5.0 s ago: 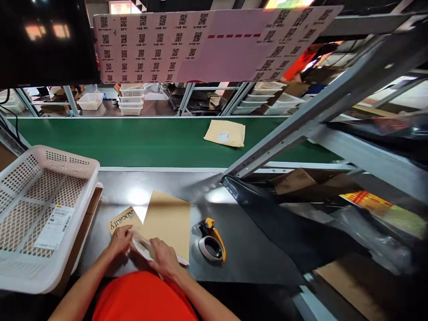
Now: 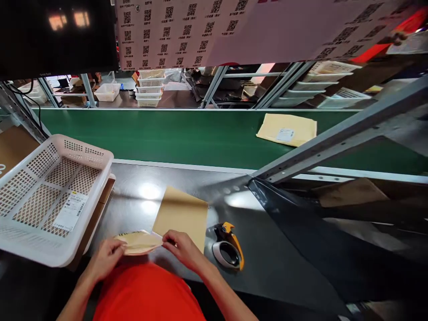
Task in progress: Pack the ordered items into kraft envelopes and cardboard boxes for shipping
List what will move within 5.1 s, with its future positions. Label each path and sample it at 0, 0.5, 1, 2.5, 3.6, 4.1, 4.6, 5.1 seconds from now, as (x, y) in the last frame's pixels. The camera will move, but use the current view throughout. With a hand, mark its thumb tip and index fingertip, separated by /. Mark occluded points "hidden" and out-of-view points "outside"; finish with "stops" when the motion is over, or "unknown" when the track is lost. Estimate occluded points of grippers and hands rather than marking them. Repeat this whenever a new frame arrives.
left hand: (125, 245)/(130, 251) (126, 248)/(126, 251) (121, 238)/(128, 241) (142, 254)/(152, 249) (122, 228)/(128, 231) (127, 228)/(131, 231) (132, 236)/(134, 241) unknown
right hand: (163, 244)/(163, 248) (150, 245)/(146, 250) (166, 247)/(158, 248) (153, 242)/(149, 242) unknown

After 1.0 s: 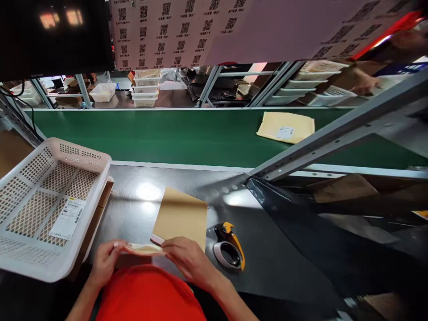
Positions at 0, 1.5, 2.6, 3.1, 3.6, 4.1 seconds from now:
small yellow printed mailer: (142, 250) (141, 246) (142, 242) (143, 240) (139, 242) (136, 240)
left hand: (121, 243)/(129, 245) (143, 260)/(153, 253) (122, 233)/(128, 235) (127, 231)/(131, 234) (132, 239)/(135, 244) unknown
right hand: (167, 249)/(159, 251) (154, 245)/(150, 245) unknown

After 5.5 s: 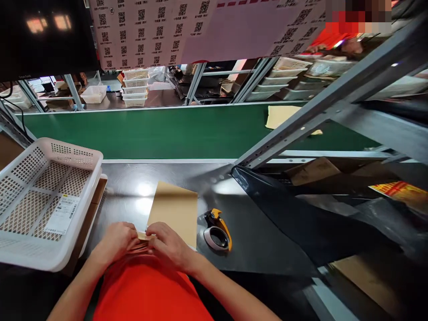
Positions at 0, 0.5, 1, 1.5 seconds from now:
left hand: (137, 238)/(135, 246) (134, 233)/(138, 241) (145, 244)/(151, 247) (161, 257)/(163, 253)
right hand: (149, 244)/(146, 245) (149, 238)/(146, 236) (158, 241)/(156, 244) (162, 244)/(162, 251)

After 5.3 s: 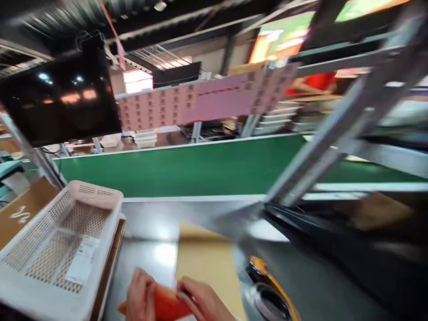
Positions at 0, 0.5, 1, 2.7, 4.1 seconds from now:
small yellow printed mailer: (164, 303) (216, 315) outside hidden hidden
large kraft envelope: (207, 267) (207, 267) (204, 262) (184, 281) (186, 277)
left hand: (148, 283)/(156, 293) (200, 277)/(208, 285) (196, 286)/(198, 290) (178, 318)/(186, 314) (156, 319)/outside

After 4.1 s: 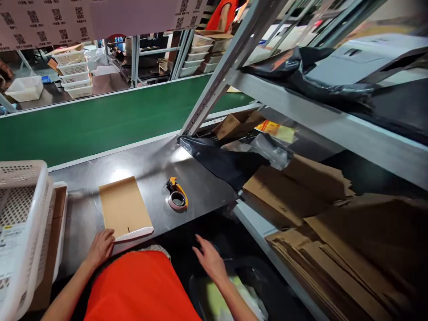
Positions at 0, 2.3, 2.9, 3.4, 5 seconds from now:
white shipping label: (8, 248) (13, 251) hidden hidden (124, 241)
left hand: (111, 242)/(116, 240) (100, 244)/(102, 232) unknown
right hand: (196, 245)/(192, 237) outside/(8, 231) unknown

